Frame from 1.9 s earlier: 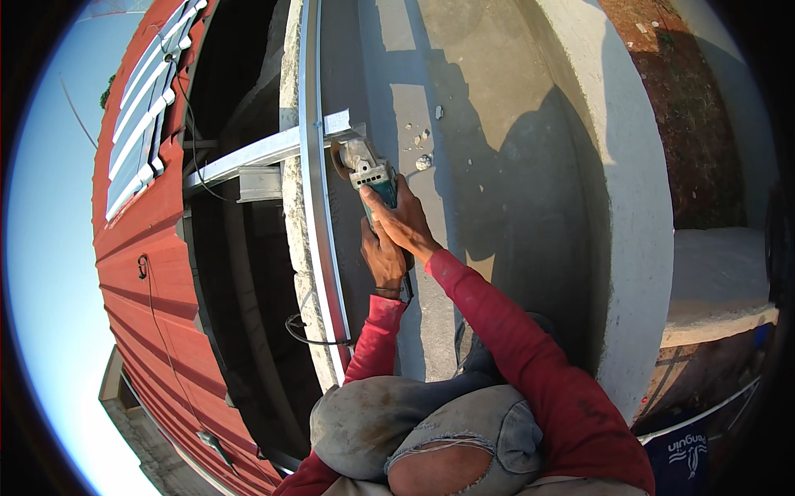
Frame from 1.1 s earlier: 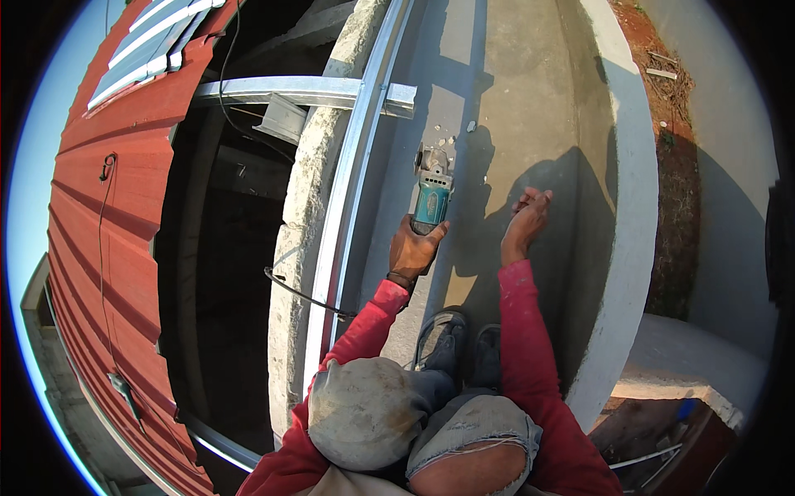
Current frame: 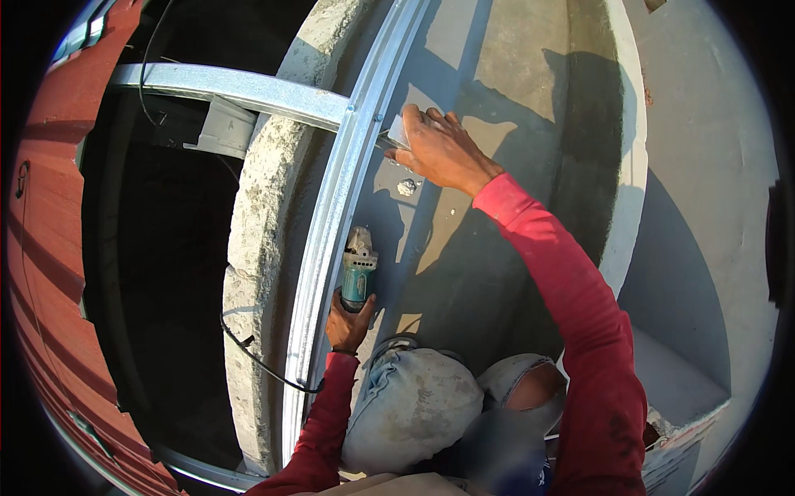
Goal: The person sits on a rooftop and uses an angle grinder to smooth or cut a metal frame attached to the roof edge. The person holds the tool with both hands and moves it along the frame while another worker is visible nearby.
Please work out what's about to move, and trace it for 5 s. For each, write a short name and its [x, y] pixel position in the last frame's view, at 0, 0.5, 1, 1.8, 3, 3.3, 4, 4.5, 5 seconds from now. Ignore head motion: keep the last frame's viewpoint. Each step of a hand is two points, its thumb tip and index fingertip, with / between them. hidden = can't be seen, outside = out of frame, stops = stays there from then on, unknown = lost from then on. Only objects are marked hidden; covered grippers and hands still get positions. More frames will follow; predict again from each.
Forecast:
short silver metal offcut: [397, 134] [389, 144] [395, 155] [406, 157] [398, 150] stops
large white mortar chunk: [406, 187] [406, 187] [406, 187] [406, 187] [427, 171] [542, 128] [542, 128] [523, 160] hidden
small white mortar chunk: [449, 148] [449, 148] [449, 148] hidden [452, 151] [477, 115] [508, 114] hidden hidden
right hand: [394, 154]/[416, 128] [384, 164]/[409, 142] [390, 168]/[408, 144] [399, 167]/[417, 142] [424, 181]/[431, 164] [394, 172]/[394, 160] [494, 120]/[499, 114] [519, 152]/[527, 157] [680, 130]/[672, 108]

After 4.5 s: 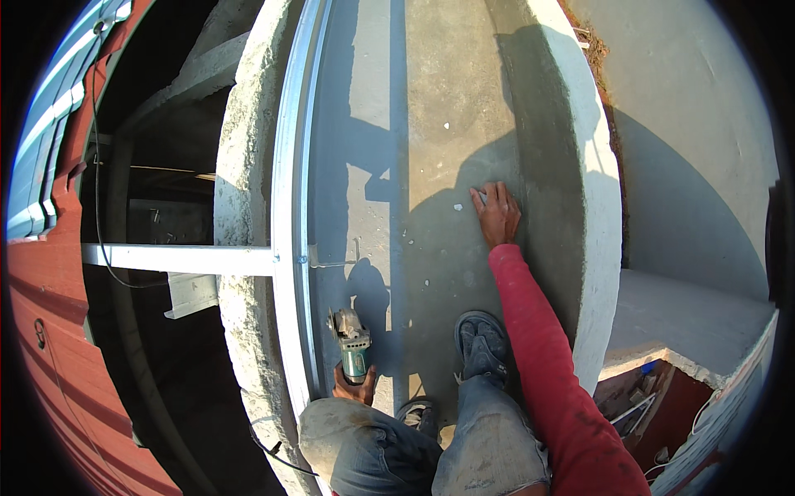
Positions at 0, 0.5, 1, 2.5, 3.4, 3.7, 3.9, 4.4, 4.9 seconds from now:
teal angle grinder: [353, 345] [359, 340] [354, 343] [339, 350] [330, 344] [333, 341] [326, 341] [333, 345] [342, 348]
short silver metal offcut: [340, 260] [340, 260] [349, 259] [334, 260] [324, 254] [338, 256] [320, 270] [322, 271] [357, 237]
left hand: [370, 368]/[347, 364] [373, 367]/[347, 362] [375, 366]/[349, 363] [365, 370]/[340, 366] [357, 363]/[340, 362] [360, 359]/[343, 358] [352, 359]/[335, 358] [360, 366]/[340, 367] [364, 366]/[342, 367]
right hand: [475, 190]/[486, 192] [640, 122]/[623, 100] [357, 266]/[357, 243] [342, 268]/[343, 250] [321, 271]/[330, 245] [320, 265]/[329, 249] [297, 274]/[306, 249] [323, 280]/[323, 258] [360, 257]/[359, 240]

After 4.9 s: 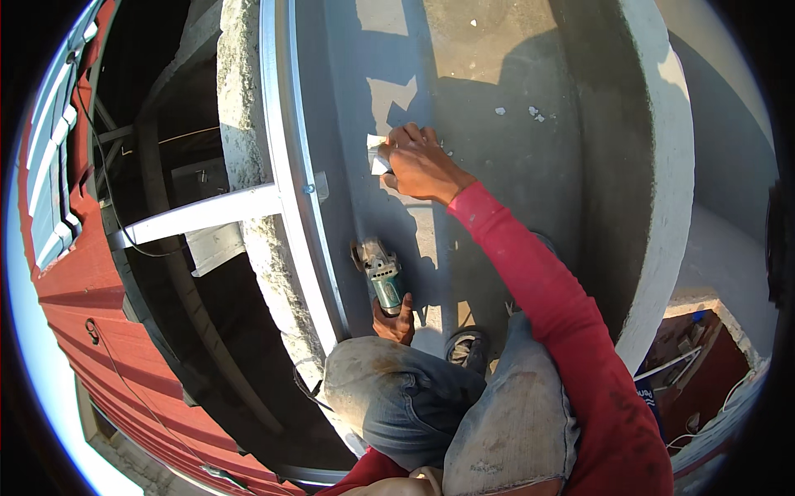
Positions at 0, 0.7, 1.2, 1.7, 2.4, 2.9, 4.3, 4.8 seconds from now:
right hand: [385, 177]/[383, 158] [523, 117]/[525, 96] [524, 139]/[523, 128] [626, 89]/[600, 54] [474, 38]/[477, 36] [453, 98]/[439, 89] [465, 183]/[466, 170] [454, 158]/[454, 153]

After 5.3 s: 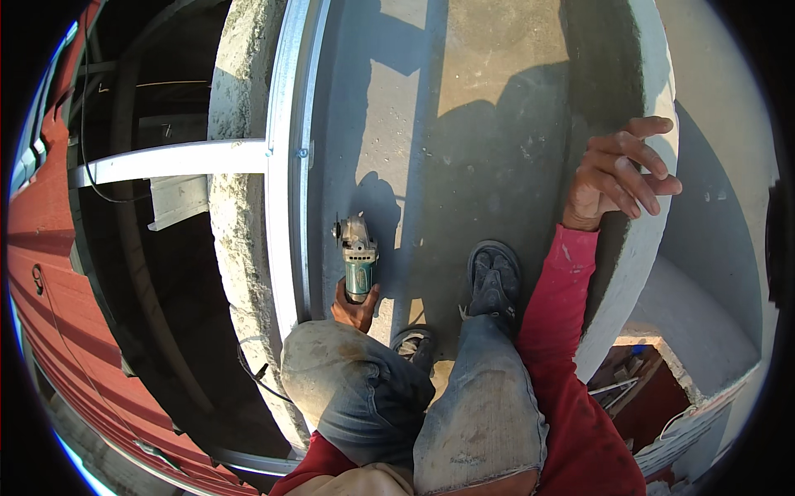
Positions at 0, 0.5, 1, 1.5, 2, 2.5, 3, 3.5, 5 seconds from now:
right hand: [533, 129]/[517, 115] [428, 156]/[425, 147] [430, 158]/[433, 152] [485, 103]/[468, 100] [383, 145]/[385, 147] [392, 160]/[390, 161] [397, 142]/[402, 147] [405, 113]/[399, 116] [665, 172]/[668, 158]

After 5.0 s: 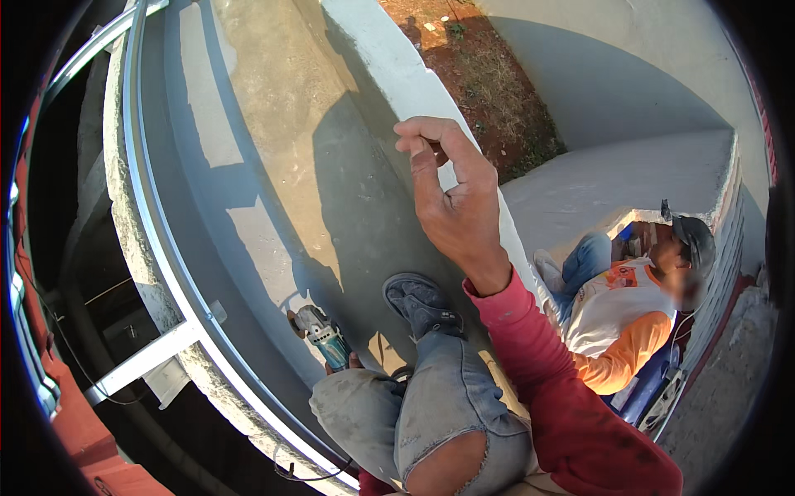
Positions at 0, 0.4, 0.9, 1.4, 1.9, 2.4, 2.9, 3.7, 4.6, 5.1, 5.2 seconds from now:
teal angle grinder: [323, 337] [299, 313] [236, 329] [272, 490] [356, 492] [362, 485] [357, 489] outside [363, 480] [353, 477] [351, 484]
left hand: [352, 359]/[334, 362] [334, 331]/[320, 333] [293, 355]/[270, 347] outside/[298, 481] [413, 491]/outside [415, 489]/[369, 495] [409, 492]/outside [418, 487]/[366, 495] [416, 486]/[364, 494] [404, 483]/[355, 491] [404, 489]/[349, 494]
right hand: [419, 146]/[411, 134] [457, 217]/[471, 185] [454, 213]/[466, 183] [441, 204]/[456, 177] [442, 197]/[459, 166] [526, 405]/[548, 333] [526, 405]/[563, 362] [552, 350]/[554, 286] unknown

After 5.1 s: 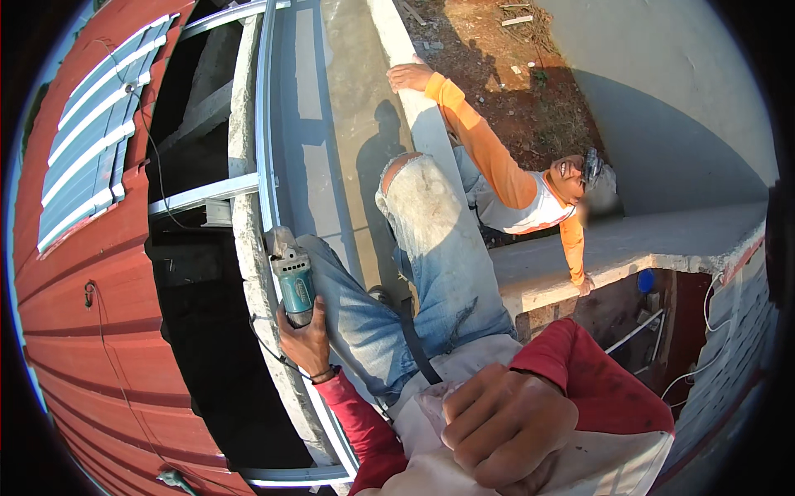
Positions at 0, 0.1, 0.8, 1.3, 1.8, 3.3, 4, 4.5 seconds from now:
teal angle grinder: [292, 274] [287, 278] [307, 263] [300, 262] stops
left hand: [319, 298]/[287, 303] [316, 300]/[281, 304] [332, 289]/[301, 294] [324, 289]/[291, 292] stops
right hand: [485, 495]/[493, 476] [475, 490]/[477, 475] [401, 240]/[403, 232] [392, 241]/[390, 235] [400, 236]/[390, 230] [328, 105]/[317, 127] [365, 121]/[360, 129] [365, 123]/[362, 130]

